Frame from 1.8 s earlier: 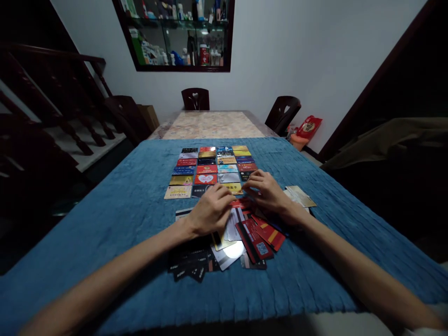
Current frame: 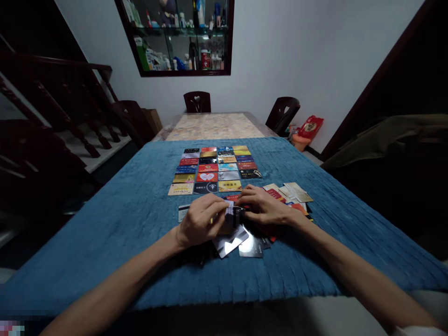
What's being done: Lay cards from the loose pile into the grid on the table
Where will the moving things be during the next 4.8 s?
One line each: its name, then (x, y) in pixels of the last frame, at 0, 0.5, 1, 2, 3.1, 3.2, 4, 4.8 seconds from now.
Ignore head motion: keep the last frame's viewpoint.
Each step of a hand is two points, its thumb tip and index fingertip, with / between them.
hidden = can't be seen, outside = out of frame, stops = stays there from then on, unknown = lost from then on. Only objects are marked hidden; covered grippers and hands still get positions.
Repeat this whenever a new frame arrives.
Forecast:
dark red patterned card: (227, 220) (228, 197) (229, 194) (230, 189) (229, 193) (230, 194) (233, 198) (245, 178)
left hand: (224, 211)/(232, 210) (215, 194)/(219, 195) (215, 197)/(218, 190) (218, 197)/(214, 191) (215, 201)/(221, 186) (216, 203)/(227, 191) (222, 209)/(229, 188) (234, 189)/(239, 174)
right hand: (244, 212)/(236, 211) (241, 203)/(239, 205) (244, 194)/(240, 194) (240, 198)/(235, 189) (244, 199)/(238, 201) (244, 197)/(238, 201) (244, 193)/(239, 195) (254, 187)/(246, 170)

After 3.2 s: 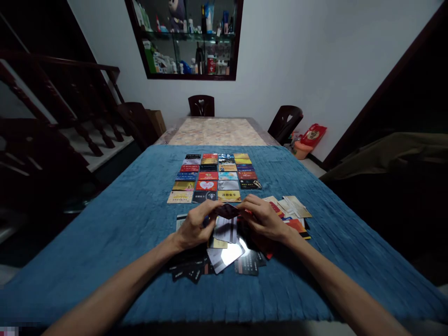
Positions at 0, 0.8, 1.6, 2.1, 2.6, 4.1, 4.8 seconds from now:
dark red patterned card: (228, 210) (232, 213) (245, 193) (254, 189) (254, 193) (259, 194) (259, 194)
left hand: (214, 217)/(226, 205) (220, 221)/(228, 201) (233, 202)/(239, 187) (245, 196)/(244, 188) (246, 199)/(243, 198) (248, 197)/(245, 197) (250, 199)/(247, 198)
right hand: (242, 212)/(236, 215) (243, 206)/(238, 208) (253, 201)/(246, 183) (260, 195)/(255, 185) (262, 199)/(258, 193) (268, 200)/(267, 202) (268, 207)/(264, 207)

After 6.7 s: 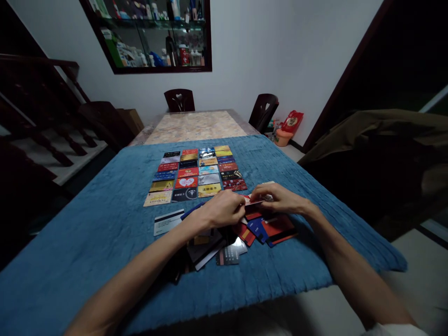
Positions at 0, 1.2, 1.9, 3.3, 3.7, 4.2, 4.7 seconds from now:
red card with gold stripe: (253, 203) (245, 195) (238, 188) (184, 164) (167, 160) (164, 163) (165, 167)
left hand: (241, 208)/(240, 216) (227, 200)/(237, 201) (226, 189)/(237, 185) (180, 173)/(184, 157) (163, 168)/(166, 156) (161, 170)/(165, 164) (160, 173)/(165, 169)
right hand: (256, 205)/(251, 205) (254, 196)/(250, 196) (249, 194)/(243, 179) (199, 172)/(196, 158) (179, 168)/(178, 157) (176, 170)/(175, 162) (175, 171)/(176, 168)

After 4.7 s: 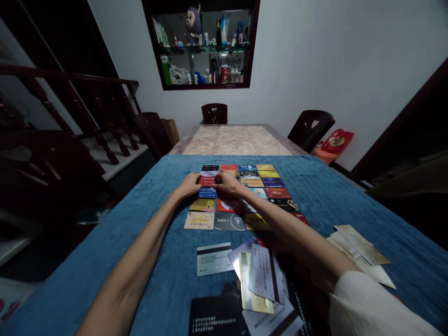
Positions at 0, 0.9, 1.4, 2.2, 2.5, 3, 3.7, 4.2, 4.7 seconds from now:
lavender card: (266, 273) (266, 273) (266, 273) (266, 273) (266, 273) (258, 269) (259, 272) (260, 267) (256, 252)
left hand: (200, 186)/(204, 181) (200, 184)/(202, 183) (198, 176)/(202, 173) (263, 257)/(261, 258) (277, 301)/(271, 274) (266, 293)/(259, 276) (258, 298)/(261, 280) (251, 268)/(259, 267) (239, 258)/(259, 243)
right hand: (215, 186)/(215, 182) (218, 184)/(216, 182) (239, 194)/(235, 194) (275, 250)/(263, 252) (281, 267)/(256, 260) (284, 283)/(262, 268) (280, 280)/(265, 275) (280, 264)/(268, 260) (279, 250)/(263, 242)

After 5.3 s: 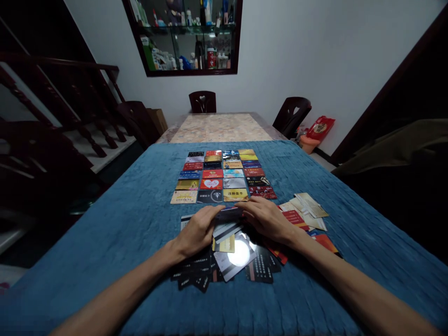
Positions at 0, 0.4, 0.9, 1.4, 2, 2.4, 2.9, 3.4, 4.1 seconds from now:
lavender card: (229, 215) (228, 212) (227, 212) (225, 209) (225, 207) (219, 197) (202, 171) (193, 158) (194, 159)
left hand: (214, 220)/(228, 208) (212, 217)/(224, 207) (212, 216)/(222, 205) (210, 214)/(220, 200) (210, 213)/(218, 194) (206, 206)/(214, 184) (192, 179)/(199, 167) (187, 163)/(191, 157) (189, 164)/(191, 161)
right hand: (245, 212)/(235, 207) (245, 212)/(232, 203) (241, 214)/(232, 204) (242, 211)/(232, 201) (241, 210)/(230, 194) (232, 204)/(223, 186) (212, 180)/(207, 168) (202, 164)/(199, 156) (201, 163)/(200, 161)

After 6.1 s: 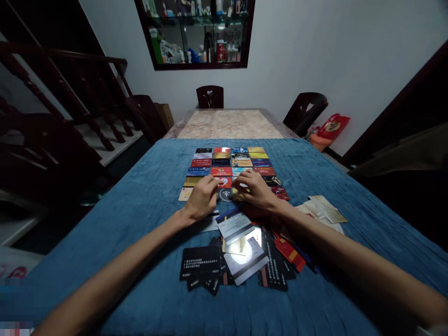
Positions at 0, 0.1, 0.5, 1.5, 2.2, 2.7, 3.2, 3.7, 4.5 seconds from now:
gray card with silver back: (236, 228) (236, 228) (238, 225) (239, 223) (239, 214) (240, 213) (239, 210) stops
left hand: (216, 189)/(226, 186) (221, 196)/(229, 195) (235, 227)/(236, 222) (235, 231)/(232, 233) (226, 218)/(237, 209) (228, 218)/(238, 211) (225, 214)/(234, 207) (224, 214)/(235, 207) (225, 216)/(235, 198)
right hand: (235, 186)/(232, 189) (238, 194)/(235, 196) (247, 229)/(239, 216) (251, 224)/(242, 224) (258, 211)/(247, 208) (256, 211)/(245, 205) (253, 214)/(244, 200) (254, 212)/(244, 200) (256, 211)/(246, 197)

